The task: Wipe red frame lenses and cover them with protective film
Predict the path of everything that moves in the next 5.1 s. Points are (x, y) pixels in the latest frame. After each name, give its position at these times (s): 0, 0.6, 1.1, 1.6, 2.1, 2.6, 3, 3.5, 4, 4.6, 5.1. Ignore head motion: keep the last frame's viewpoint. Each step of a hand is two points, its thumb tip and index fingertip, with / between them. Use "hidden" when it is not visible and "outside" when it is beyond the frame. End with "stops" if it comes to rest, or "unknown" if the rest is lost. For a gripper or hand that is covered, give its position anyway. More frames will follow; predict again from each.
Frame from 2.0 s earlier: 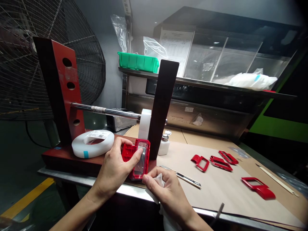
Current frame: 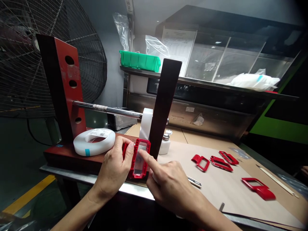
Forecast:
red frame with clear lens: (139, 158) (138, 158) (137, 158) (134, 157) (132, 157) (130, 159) (131, 159) (131, 159) (129, 163) (133, 172) (136, 200)
white wiping cloth: hidden (182, 176) (181, 178) (192, 185) (201, 190) hidden hidden hidden (201, 194) (199, 195) (172, 194)
slim metal knife: (190, 180) (190, 180) (190, 180) (176, 173) (177, 163) (158, 144) (158, 145) (153, 144) (175, 166) (177, 174) (184, 176)
left hand: (134, 143)/(131, 148) (132, 143)/(130, 149) (132, 143)/(129, 149) (133, 141)/(130, 150) (140, 143)/(128, 148) (138, 143)/(126, 149) (137, 144)/(127, 150) (136, 144)/(126, 151) (129, 143)/(124, 154) (123, 145)/(129, 157) (130, 156)/(139, 170)
right hand: (153, 175)/(141, 154) (152, 171)/(140, 144) (151, 175)/(143, 145) (177, 171)/(178, 172) (180, 166)/(178, 165) (164, 145)/(161, 145) (163, 145)/(158, 146) (161, 146)/(157, 148) (179, 168)/(176, 167) (180, 171)/(178, 170) (157, 193)/(150, 180)

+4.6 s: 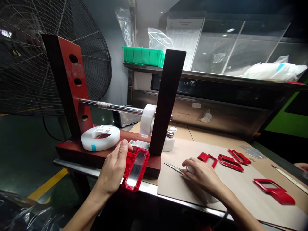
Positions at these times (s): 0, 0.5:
red frame with clear lens: (136, 167) (138, 195)
white wiping cloth: (205, 194) (175, 192)
slim metal knife: (182, 171) (188, 174)
left hand: (126, 141)/(132, 153) (133, 152)/(142, 166)
right hand: (185, 168)/(183, 168) (159, 190)/(152, 177)

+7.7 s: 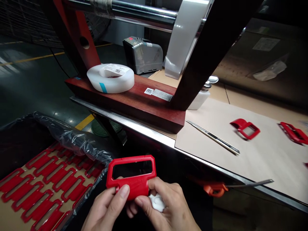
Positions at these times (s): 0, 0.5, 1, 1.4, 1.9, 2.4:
red frame with clear lens: (132, 175) (136, 173) (134, 174) (132, 173) (135, 173) (141, 175)
white wiping cloth: (157, 203) (159, 203) (156, 205) (154, 205) (157, 206) (164, 210)
right hand: (135, 203)/(136, 204) (138, 198)/(139, 202) (135, 198)/(135, 201) (133, 199)/(133, 199) (136, 199)/(136, 201) (143, 202)/(142, 203)

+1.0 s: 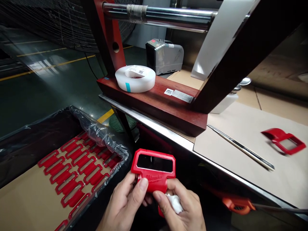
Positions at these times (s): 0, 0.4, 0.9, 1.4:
red frame with clear lens: (154, 169) (152, 168) (154, 169) (160, 171)
white wiping cloth: (175, 203) (172, 203) (175, 205) (183, 210)
left hand: (150, 176)/(153, 186) (149, 176)/(145, 191) (155, 178)/(152, 186) (159, 180)/(155, 190)
right hand: (154, 192)/(153, 195) (152, 192)/(152, 193) (155, 193)/(155, 195) (162, 197)/(161, 199)

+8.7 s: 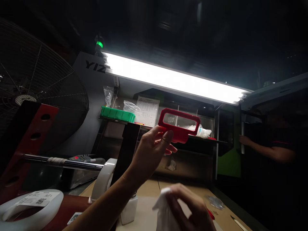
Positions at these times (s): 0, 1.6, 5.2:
red frame with clear lens: (178, 125) (142, 171) hidden
left hand: (176, 131)/(173, 137) (136, 180)/(137, 181) unknown

